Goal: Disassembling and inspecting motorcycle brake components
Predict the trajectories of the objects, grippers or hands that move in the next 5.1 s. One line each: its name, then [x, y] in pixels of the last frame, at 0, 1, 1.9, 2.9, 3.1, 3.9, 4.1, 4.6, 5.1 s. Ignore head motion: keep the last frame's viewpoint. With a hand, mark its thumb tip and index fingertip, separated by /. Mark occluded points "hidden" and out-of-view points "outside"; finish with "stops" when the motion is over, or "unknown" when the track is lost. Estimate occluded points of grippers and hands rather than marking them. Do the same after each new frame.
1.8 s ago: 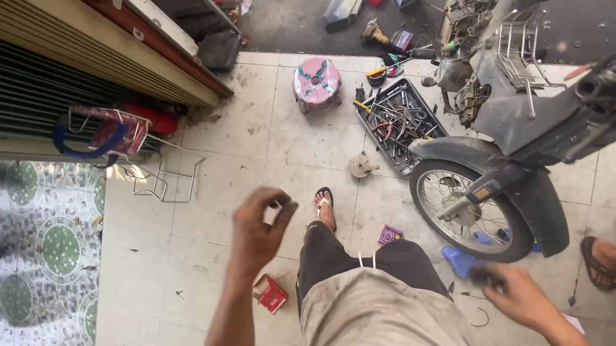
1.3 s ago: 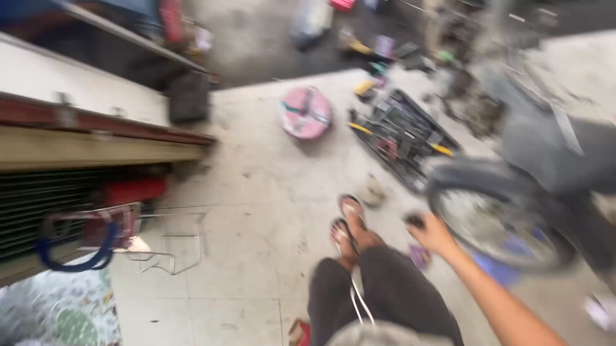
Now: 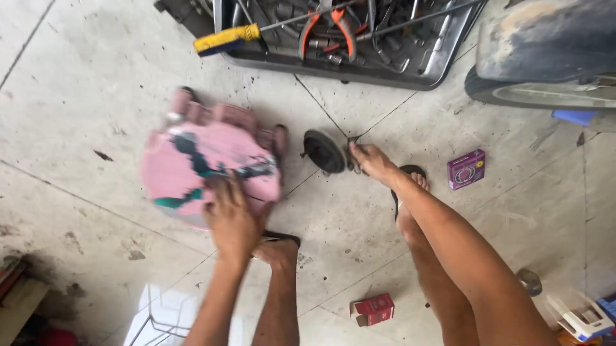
pink plastic stool: [214, 168] hidden outside stops
purple brake shoe box: [466, 169] [527, 170] [587, 331] [457, 284] [457, 277] [457, 236] [462, 229] [438, 207] [451, 222]
round black brake backing plate: [325, 152] [423, 223] [454, 291] stops
left hand: [272, 201]/[228, 171] [495, 210]/[471, 172] outside/[568, 299] [424, 261]/[438, 265] [433, 276]/[442, 282] [478, 280]/[474, 266] [498, 287]/[492, 271] [471, 261]/[463, 248] [488, 265]/[465, 255]
right hand: [350, 144]/[358, 165] [538, 192]/[558, 150] outside [499, 339]/[548, 311] [514, 300]/[532, 268] [449, 205]/[442, 211] [445, 196]/[437, 198] [426, 188]/[414, 189] [451, 200]/[427, 194]

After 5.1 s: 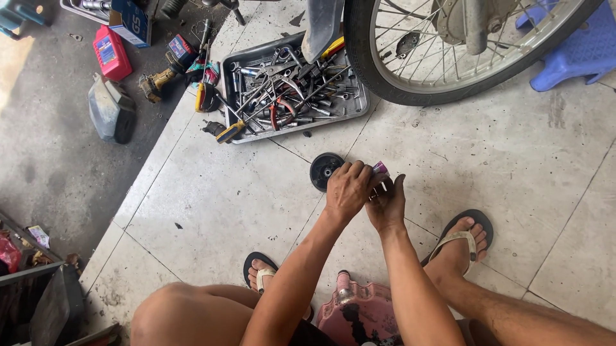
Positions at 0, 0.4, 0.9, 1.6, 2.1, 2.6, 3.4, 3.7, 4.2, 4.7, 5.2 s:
purple brake shoe box: [378, 174] [361, 181] [350, 189] [366, 179] [340, 174] [274, 200] [264, 203] stops
curved metal brake shoe: [375, 195] [376, 200] [390, 209] [409, 220] [415, 231] [418, 230] [419, 227] [408, 233] [373, 197] [367, 177] [368, 167]
curved metal brake shoe: [384, 191] [382, 195] [388, 193] [396, 191] [401, 208] [397, 213] [394, 219] stops
left hand: [382, 175]/[367, 175] [353, 165]/[343, 169] [352, 166]/[342, 172] [369, 164]/[360, 174] [342, 166]/[333, 168] [279, 212]/[267, 218] [337, 204]/[331, 203] [343, 212]/[338, 211] [371, 185]/[370, 179] [367, 169]/[367, 166] [369, 161]/[372, 148]
right hand: [405, 176]/[384, 177] [400, 178]/[374, 175] [382, 176]/[356, 178] [447, 201]/[423, 209] [424, 221]/[433, 224] [422, 240]/[434, 226] [429, 238]/[432, 228] [417, 235]/[417, 222] [368, 197]/[373, 196] [400, 185]/[401, 164] [402, 181]/[397, 170]

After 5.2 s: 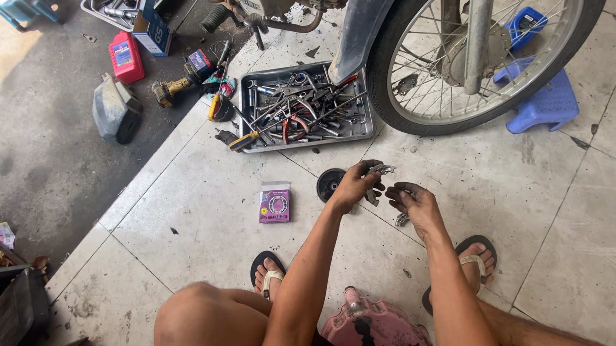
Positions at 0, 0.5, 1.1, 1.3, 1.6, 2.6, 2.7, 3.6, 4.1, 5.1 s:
curved metal brake shoe: [375, 179] [375, 182] [378, 186] [377, 187] [368, 184] [366, 171] [365, 169] [361, 170] [362, 188] [370, 216]
curved metal brake shoe: [402, 219] [402, 219] [402, 219] [402, 219] [402, 214] [394, 180] [393, 179] [390, 179] [395, 191] [435, 223]
left hand: [378, 172]/[380, 163] [380, 176]/[381, 170] [383, 179]/[385, 173] [383, 179]/[385, 174] [379, 182]/[375, 174] [382, 169]/[374, 157] [382, 169]/[374, 155] [377, 167]/[368, 157] [383, 172]/[377, 173] [401, 227]/[386, 206]
right hand: [403, 194]/[398, 185] [394, 185]/[387, 181] [391, 187]/[397, 183] [388, 188]/[395, 185] [405, 211]/[405, 193] [385, 181]/[388, 178] [383, 182]/[387, 178] [381, 184]/[385, 174] [387, 194]/[394, 175] [403, 209]/[387, 191]

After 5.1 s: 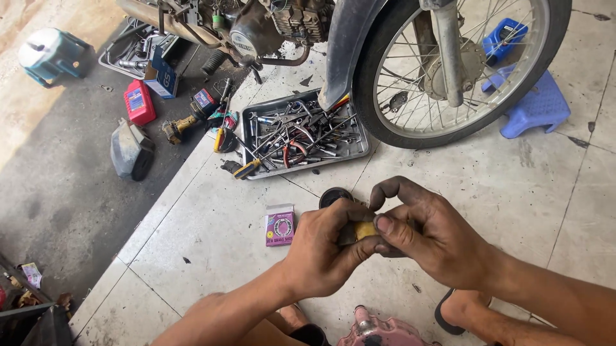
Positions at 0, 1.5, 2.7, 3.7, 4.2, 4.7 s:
curved metal brake shoe: [352, 234] [308, 186] [324, 197] [319, 185] [318, 182] [325, 179]
curved metal brake shoe: [385, 238] [343, 183] [375, 192] [355, 195] [365, 196] [367, 181]
small metal spring: [417, 287] [403, 301] hidden hidden hidden hidden
left hand: [381, 242]/[367, 223] [319, 166]/[315, 165] [340, 172]/[343, 171] [334, 189]/[330, 162] [335, 209]/[332, 168] [345, 201]/[324, 170]
right hand: [381, 226]/[368, 209] [408, 315]/[406, 300] [360, 215]/[362, 201] [347, 220]/[346, 202] [357, 209]/[357, 203] [361, 201]/[359, 173]

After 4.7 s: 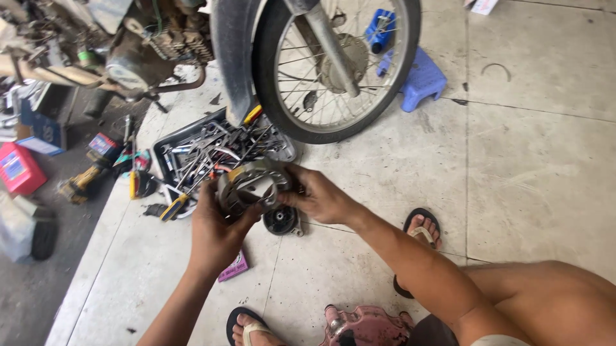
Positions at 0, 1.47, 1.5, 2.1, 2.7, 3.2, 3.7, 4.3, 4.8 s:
curved metal brake shoe: [232, 190] [238, 187] [238, 187] [241, 190] [245, 193] [246, 196] [240, 200] [237, 203] [234, 203]
curved metal brake shoe: [271, 180] [285, 175] [286, 175] [285, 175] [284, 182] [284, 182] [283, 186] [279, 193] [278, 194]
left hand: [259, 205]/[230, 181] [270, 201]/[240, 176] [269, 202]/[241, 176] [267, 210]/[245, 178] [265, 213]/[246, 182] [265, 216]/[249, 185] [263, 220]/[247, 189] [261, 221]/[243, 191] [258, 225]/[244, 194]
right hand: [273, 201]/[265, 174] [286, 186]/[279, 177] [286, 185]/[279, 177] [286, 187]/[278, 178] [282, 192]/[276, 180] [287, 197]/[278, 183] [286, 202]/[274, 184] [282, 207]/[274, 190] [281, 212]/[274, 194]

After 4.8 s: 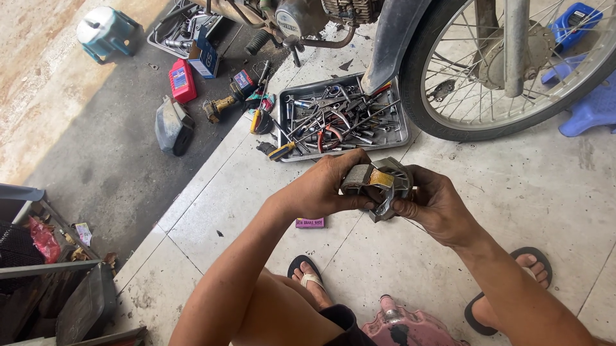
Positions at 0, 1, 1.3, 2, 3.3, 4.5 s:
curved metal brake shoe: [358, 178] [358, 177] [361, 184] [368, 198] [362, 186] [371, 170]
curved metal brake shoe: [397, 185] [406, 184] [400, 205] [403, 216] [397, 194] [421, 173]
left hand: [373, 207]/[370, 173] [374, 204]/[368, 170] [367, 199]/[364, 166] [386, 199]/[382, 190] [379, 184]/[363, 176] [388, 175]/[387, 162]
right hand: [394, 203]/[392, 183] [399, 202]/[404, 184] [406, 197]/[406, 179] [403, 199]/[400, 192] [379, 184]/[383, 170] [402, 176]/[405, 171]

